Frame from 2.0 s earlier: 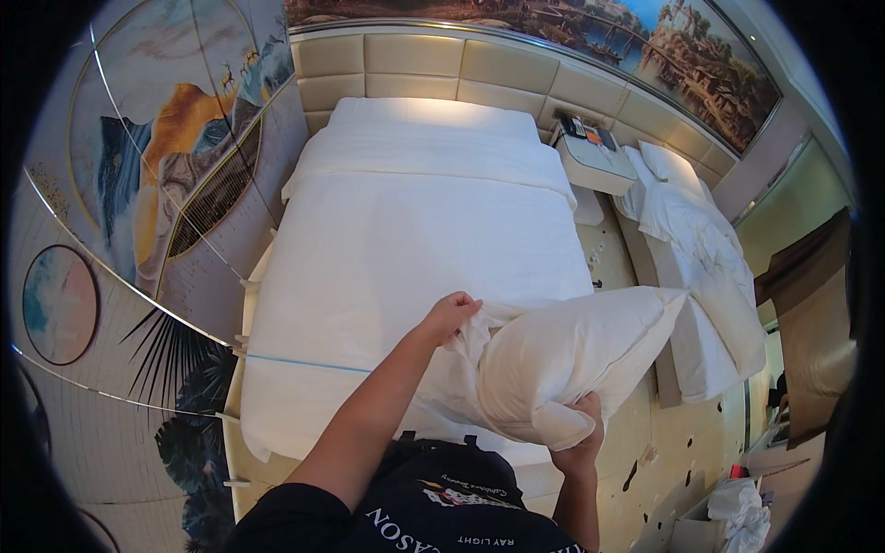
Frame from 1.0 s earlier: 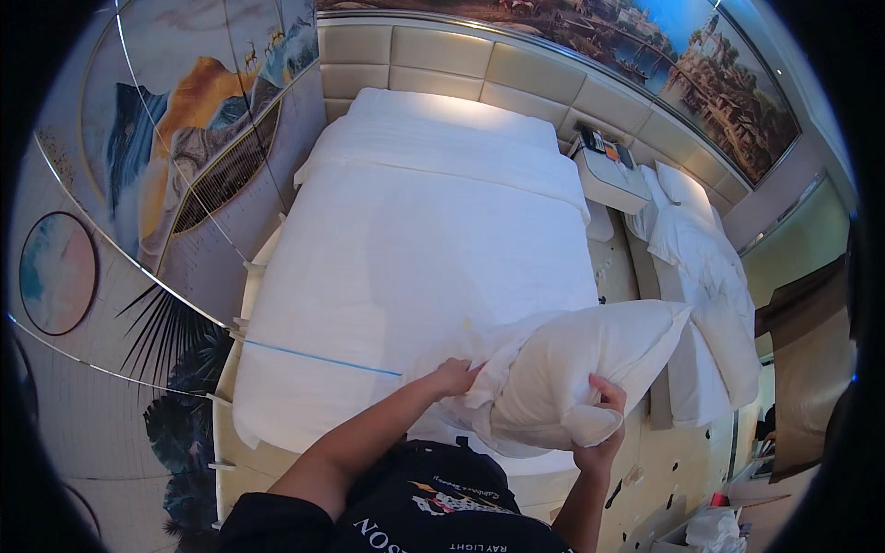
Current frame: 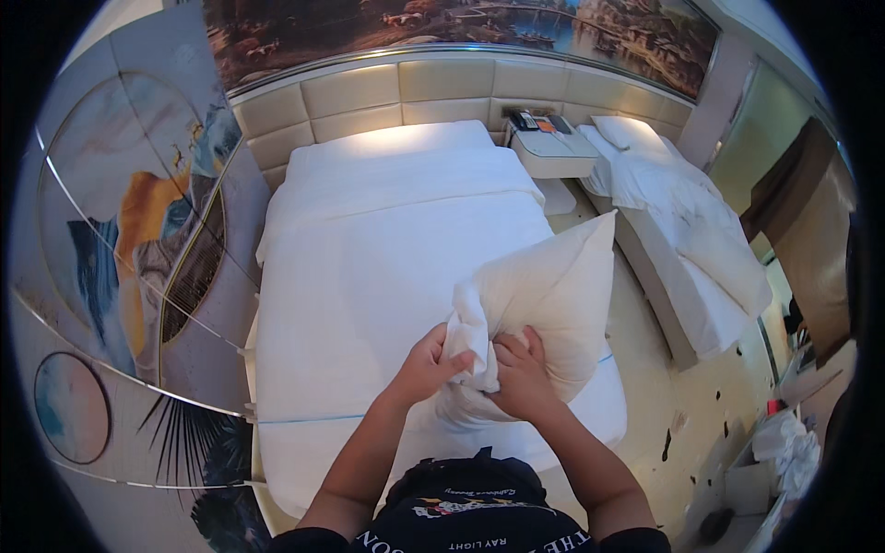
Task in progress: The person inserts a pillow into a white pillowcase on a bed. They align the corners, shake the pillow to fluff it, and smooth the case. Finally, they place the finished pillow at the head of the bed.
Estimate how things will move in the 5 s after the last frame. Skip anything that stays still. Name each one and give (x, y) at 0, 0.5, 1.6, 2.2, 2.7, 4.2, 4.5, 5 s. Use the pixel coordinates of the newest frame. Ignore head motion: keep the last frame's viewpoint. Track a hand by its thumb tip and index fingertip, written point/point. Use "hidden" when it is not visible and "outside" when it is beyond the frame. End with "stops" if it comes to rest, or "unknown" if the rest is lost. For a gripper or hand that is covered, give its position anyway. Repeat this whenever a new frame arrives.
cream pillow: (546, 311) (522, 308) (445, 386) (471, 398) (488, 419) (490, 371) (494, 350) (475, 342)
white pillowcase: (467, 339) (447, 350) (444, 313) (506, 319) (477, 330) (461, 319) (434, 328) (435, 321)
left hand: (470, 353)/(469, 335) (453, 328)/(454, 329) (420, 296)/(418, 311) (498, 329)/(489, 304) (515, 367)/(518, 349) (409, 378)/(394, 380) (442, 408)/(433, 407) (448, 404)/(439, 400)
right hand: (483, 385)/(482, 356) (435, 366)/(432, 342) (479, 390)/(480, 361) (471, 344)/(474, 317) (485, 341)/(488, 326) (500, 421)/(498, 402) (443, 402)/(429, 385) (487, 316)/(470, 303)

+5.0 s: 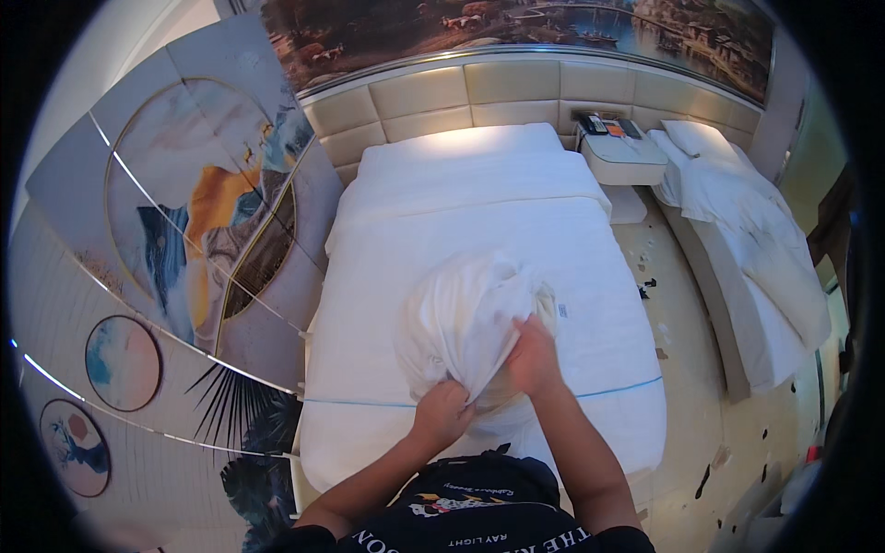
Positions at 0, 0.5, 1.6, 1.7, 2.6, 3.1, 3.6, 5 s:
cream pillow: (505, 346) (511, 371) (497, 351) (495, 349) (555, 319) (563, 325) (526, 325) (563, 342)
white pillowcase: (467, 321) (511, 325) (498, 289) (496, 287) (534, 266) (541, 271) (528, 274) (536, 274)
left hand: (472, 404)/(462, 398) (446, 378)/(426, 362) (450, 331)/(441, 328) (454, 339)/(446, 333) (501, 335)/(503, 324) (487, 328)/(478, 319) (457, 282)/(451, 273) (507, 332)/(496, 324)
right hand: (517, 322)/(503, 307) (604, 327)/(585, 318) (493, 357)/(492, 311) (490, 356)/(490, 311) (494, 304)/(500, 295) (498, 325)/(504, 308) (488, 349)/(489, 334) (497, 322)/(497, 312)

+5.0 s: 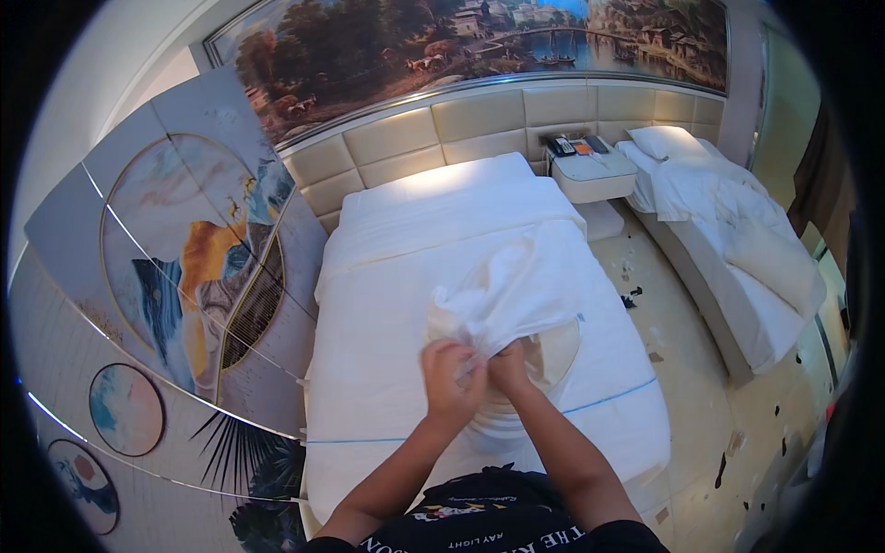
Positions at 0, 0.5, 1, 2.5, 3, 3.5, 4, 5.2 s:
cream pillow: (539, 357) (533, 361) (536, 368) (459, 374) (452, 388) (451, 385) (454, 399) (463, 405)
white pillowcase: (505, 297) (498, 303) (495, 314) (447, 356) (445, 372) (441, 368) (437, 374) (433, 381)
left hand: (482, 354)/(469, 347) (452, 358)/(440, 360) (448, 356)/(424, 339) (349, 382)/(339, 366) (450, 341)/(438, 330) (428, 347)/(424, 348) (443, 375)/(440, 380) (465, 392)/(463, 389)
right hand: (476, 346)/(474, 338) (469, 353)/(469, 336) (460, 366)/(460, 342) (549, 341)/(521, 338) (521, 374)/(494, 365) (474, 399)/(460, 368) (452, 381)/(450, 352) (477, 358)/(485, 326)

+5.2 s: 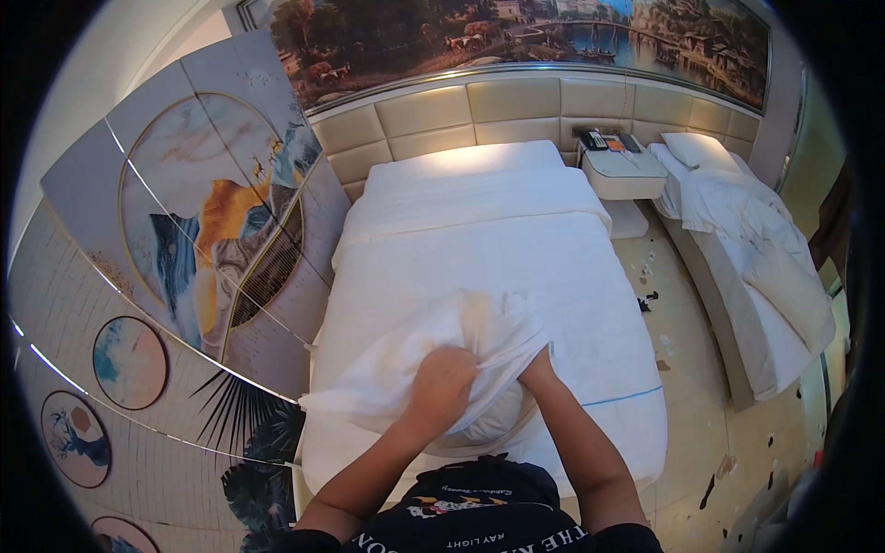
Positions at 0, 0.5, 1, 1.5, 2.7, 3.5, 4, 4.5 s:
cream pillow: (470, 387) (466, 390) (465, 389) (461, 390) (469, 381) (457, 364) (460, 374) (464, 374)
white pillowcase: (442, 359) (452, 369) (456, 371) (451, 369) (450, 359) (454, 357) (455, 367) (462, 367)
left hand: (474, 374)/(472, 371) (458, 335)/(447, 324) (480, 308)/(468, 301) (439, 338)/(431, 342) (486, 348)/(485, 339) (447, 277)/(441, 270) (465, 277)/(449, 260) (456, 267)/(440, 267)
right hand: (489, 341)/(501, 309) (468, 358)/(478, 318) (461, 370)/(467, 326) (468, 362)/(480, 323) (486, 348)/(491, 333) (532, 355)/(510, 349) (481, 412)/(472, 415) (489, 422)/(492, 427)

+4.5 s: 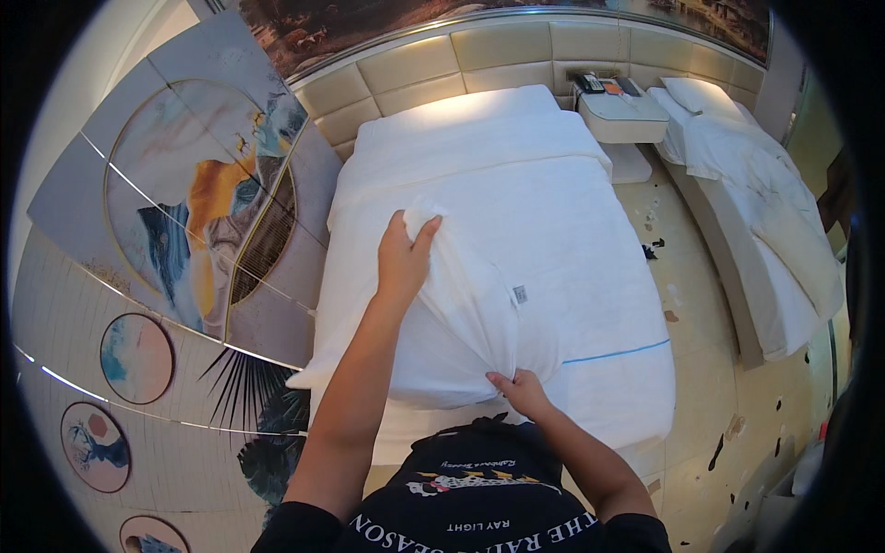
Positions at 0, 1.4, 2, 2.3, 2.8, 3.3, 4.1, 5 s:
cream pillow: (456, 332) (435, 272) (438, 266) (434, 279) (417, 296) (411, 301) (479, 275) (465, 319)
white pillowcase: (454, 325) (435, 272) (438, 266) (434, 279) (417, 296) (411, 301) (481, 290) (465, 319)
left hand: (437, 218)/(422, 220) (455, 327)/(461, 323) (464, 332)/(469, 327) (475, 342)/(478, 338) (450, 370)/(446, 368) (425, 374)/(422, 373) (411, 297)/(399, 301) (374, 310)/(373, 302)
right hand: (488, 381)/(493, 386) (487, 348)/(477, 324) (495, 333)/(493, 320) (483, 358)/(495, 353) (512, 316)/(518, 313) (503, 273)/(522, 277) (612, 261)/(619, 288) (561, 317)/(568, 321)

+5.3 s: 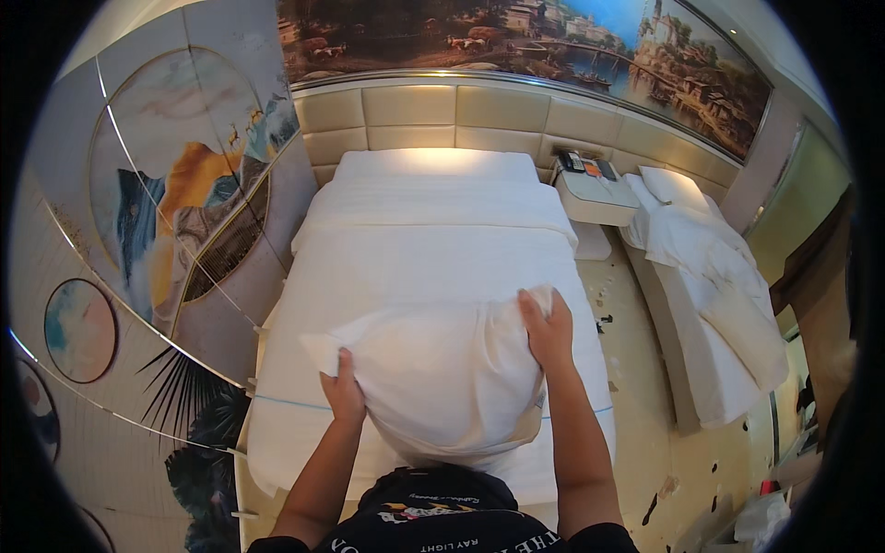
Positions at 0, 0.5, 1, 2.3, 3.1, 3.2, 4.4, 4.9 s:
cream pillow: (440, 373) (441, 379) (448, 382) (424, 351) (416, 371) (413, 368) (445, 410) (442, 419)
white pillowcase: (440, 373) (441, 379) (448, 382) (424, 351) (416, 371) (413, 368) (445, 410) (442, 419)
left hand: (339, 350)/(340, 341) (307, 329)/(313, 321) (289, 344)/(303, 330) (475, 436)/(468, 412) (489, 425)/(482, 423) (489, 419)/(483, 416) (343, 449)/(335, 465) (308, 445)/(300, 451)
right hand: (524, 297)/(532, 293) (592, 328)/(570, 319) (571, 329)/(569, 311) (493, 442)/(487, 455) (504, 362)/(505, 349) (507, 354)/(506, 341) (558, 432)/(570, 439) (571, 441)/(572, 452)

